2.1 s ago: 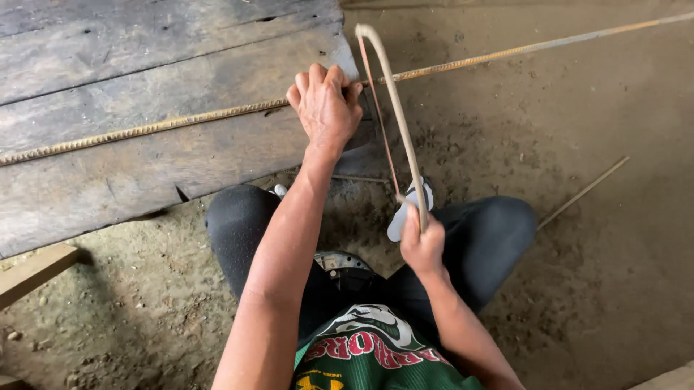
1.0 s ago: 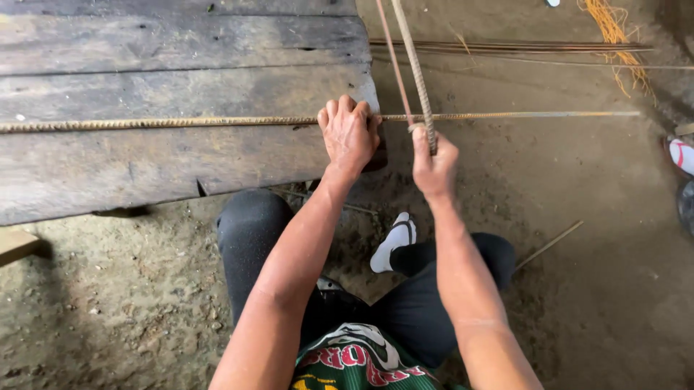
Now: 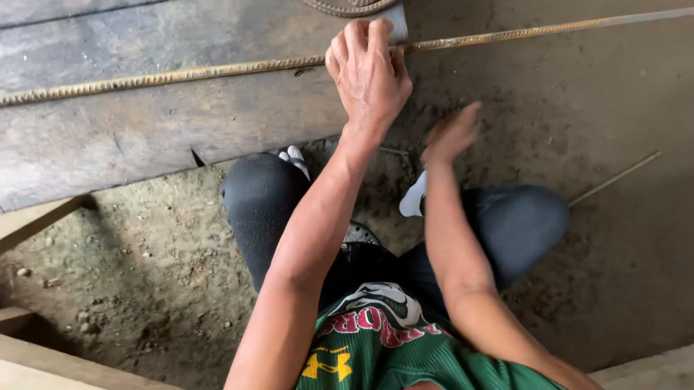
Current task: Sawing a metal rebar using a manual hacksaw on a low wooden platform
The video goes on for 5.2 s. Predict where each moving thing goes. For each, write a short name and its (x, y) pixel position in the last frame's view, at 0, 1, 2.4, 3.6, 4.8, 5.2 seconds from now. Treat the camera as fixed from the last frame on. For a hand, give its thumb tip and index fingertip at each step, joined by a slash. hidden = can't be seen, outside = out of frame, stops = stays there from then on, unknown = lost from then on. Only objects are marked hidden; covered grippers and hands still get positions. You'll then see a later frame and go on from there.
long rusty rebar: (347, 56) (401, 26) (379, 55) (415, 55) (337, 71) (351, 99)
short cut rebar piece: (388, 149) hidden (549, 82) (573, 31) (550, 47) (546, 93)
left hand: (395, 60)/(388, 32) (408, 36)/(408, 14) (507, 71)/(507, 65) (513, 51)/(488, 42) (521, 59)/(494, 55) (499, 102)/(477, 96)
right hand: (466, 105)/(437, 128) (431, 132)/(420, 128) (682, 82)/(666, 84) (624, 14)/(625, 17) (651, 23)/(647, 18) (605, 82)/(601, 75)

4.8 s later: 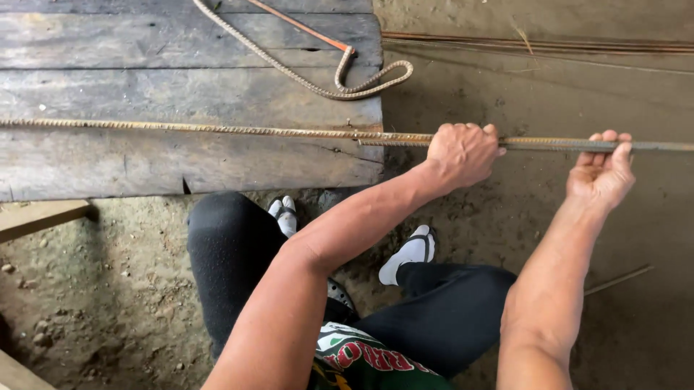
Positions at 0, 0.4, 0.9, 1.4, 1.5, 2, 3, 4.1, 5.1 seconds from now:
long rusty rebar: (347, 134) (357, 160) (410, 183) (457, 198) (466, 198) (474, 201) (365, 175) (395, 186) (400, 200)
short cut rebar piece: (531, 145) (531, 184) (513, 199) (541, 213) (544, 213) (545, 216) (519, 208) (510, 213) (495, 214)
left hand: (503, 150)/(481, 143) (486, 185)/(466, 176) (474, 200)/(452, 191) (473, 205)/(451, 194) (471, 205)/(450, 194) (469, 209)/(449, 197) (474, 208)/(455, 197) (467, 211)/(448, 201) (457, 208)/(439, 202)
right hand: (626, 141)/(624, 137) (590, 186)/(587, 179) (669, 218)/(664, 212) outside outside outside outside (688, 247)/(684, 243) (675, 242)/outside

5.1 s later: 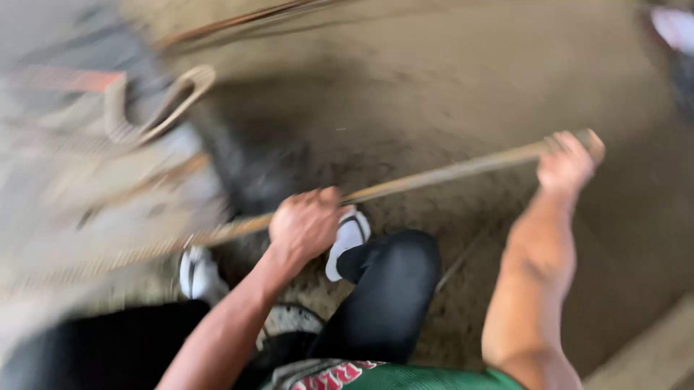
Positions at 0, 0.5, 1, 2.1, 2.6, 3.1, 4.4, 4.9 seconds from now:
long rusty rebar: (304, 212) (393, 188) (316, 200) (221, 195) (225, 195) (228, 193) (268, 181) (252, 184)
short cut rebar piece: (401, 187) (427, 183) (434, 179) (400, 160) (400, 160) (404, 160) (408, 164) (339, 168)
left hand: (350, 208)/(330, 209) (360, 205)/(335, 204) (364, 199)/(339, 201) (368, 169)/(372, 172) (367, 170)/(366, 165) (367, 171)/(367, 165) (346, 190)/(353, 187) (347, 171)/(329, 177)
right hand: (569, 144)/(595, 137) (606, 155)/(598, 145) (546, 158)/(498, 145) (427, 139)/(409, 158) (420, 133)/(408, 158) (421, 134)/(411, 156) (401, 143)/(410, 142) (392, 136)/(371, 146)

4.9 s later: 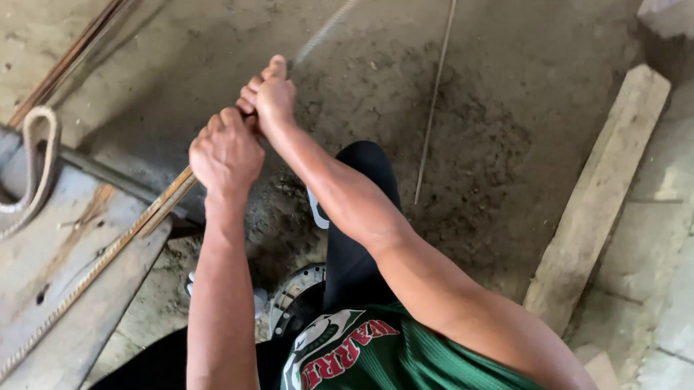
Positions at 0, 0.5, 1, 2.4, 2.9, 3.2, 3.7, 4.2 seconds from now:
long rusty rebar: (179, 184) (181, 177) (138, 214) (175, 181) (180, 182) (189, 175) (253, 126) (324, 131)
short cut rebar piece: (247, 119) (236, 118) (269, 76) (280, 75) (280, 69) (309, 54) (334, 50) (369, 91)
left hand: (247, 113)/(235, 129) (248, 117)/(237, 125) (73, 250)/(87, 240) (134, 235)/(116, 237) (206, 202)/(168, 181) (237, 143)/(235, 173) (242, 150)/(223, 178) (274, 195)/(252, 206)
right hand: (280, 59)/(267, 82) (255, 66)/(258, 79) (269, 44)/(270, 70) (280, 48)/(269, 76) (279, 46)/(270, 72) (295, 40)/(284, 75) outside/(342, 2) outside

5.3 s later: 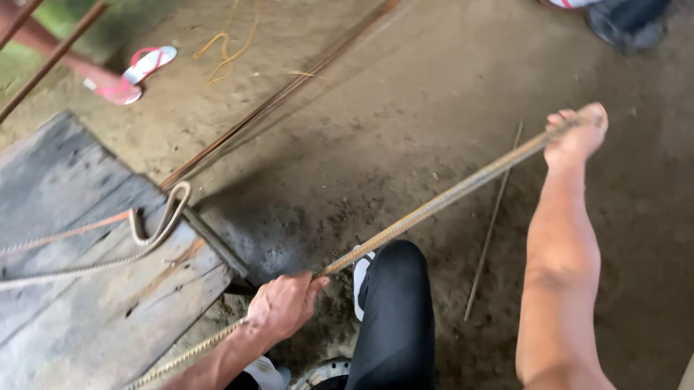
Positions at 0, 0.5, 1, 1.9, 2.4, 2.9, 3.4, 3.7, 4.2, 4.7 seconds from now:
long rusty rebar: (352, 256) (366, 248) (381, 232) (315, 269) (302, 267) (255, 255) (219, 267) (221, 270) (194, 287) (202, 281)
short cut rebar piece: (423, 214) (429, 212) (429, 206) (437, 198) (423, 193) (381, 167) (343, 174) (346, 174) (340, 183) (336, 185)
left hand: (324, 281)/(307, 285) (326, 281)/(305, 293) (321, 279)/(296, 292) (321, 273)/(300, 293) (316, 263)/(298, 287) (306, 224)/(300, 236) (300, 208)/(299, 213) (305, 205)/(300, 210) (192, 295)/(182, 287) (204, 286)/(192, 285)
right hand: (581, 109)/(595, 103) (602, 106)/(602, 101) (583, 98)/(603, 97) (588, 99)/(603, 96) (580, 106)/(543, 111) (365, 174)/(331, 190) (337, 166)/(325, 188) (341, 164)/(330, 185) (342, 165)/(333, 186) (340, 169)/(328, 189)

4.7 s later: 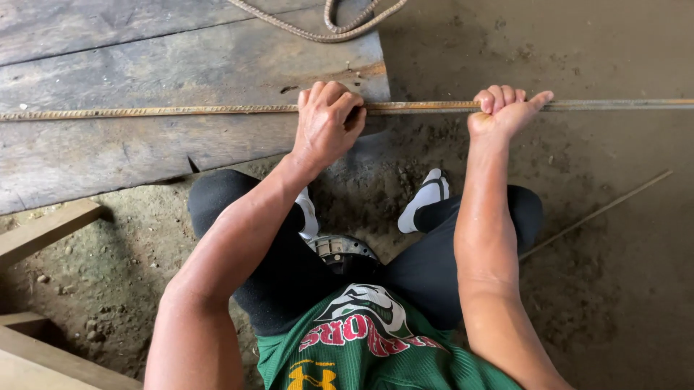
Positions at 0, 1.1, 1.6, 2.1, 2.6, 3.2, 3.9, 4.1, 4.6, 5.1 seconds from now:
long rusty rebar: (347, 107) (428, 110) (533, 115) (569, 159) (573, 177) (553, 185) (406, 157) (361, 134) (327, 109) (336, 110)
short cut rebar piece: (526, 106) (556, 108) (589, 119) (611, 165) (611, 185) (597, 193) (585, 179) (591, 151) (555, 120) (535, 114)
left hand: (364, 114)/(358, 107) (352, 117)/(348, 114) (436, 124)/(413, 123) (425, 160)/(410, 148) (419, 176)/(407, 159) (422, 183)/(411, 170) (447, 171)/(442, 170) (463, 150)/(440, 150) (453, 118)/(439, 118) (395, 102)/(402, 94)
right hand: (546, 93)/(515, 105) (556, 96)/(511, 111) (579, 115)/(529, 124) outside outside outside outside outside/(646, 136) (556, 111)/(522, 118) (553, 105)/(520, 113)

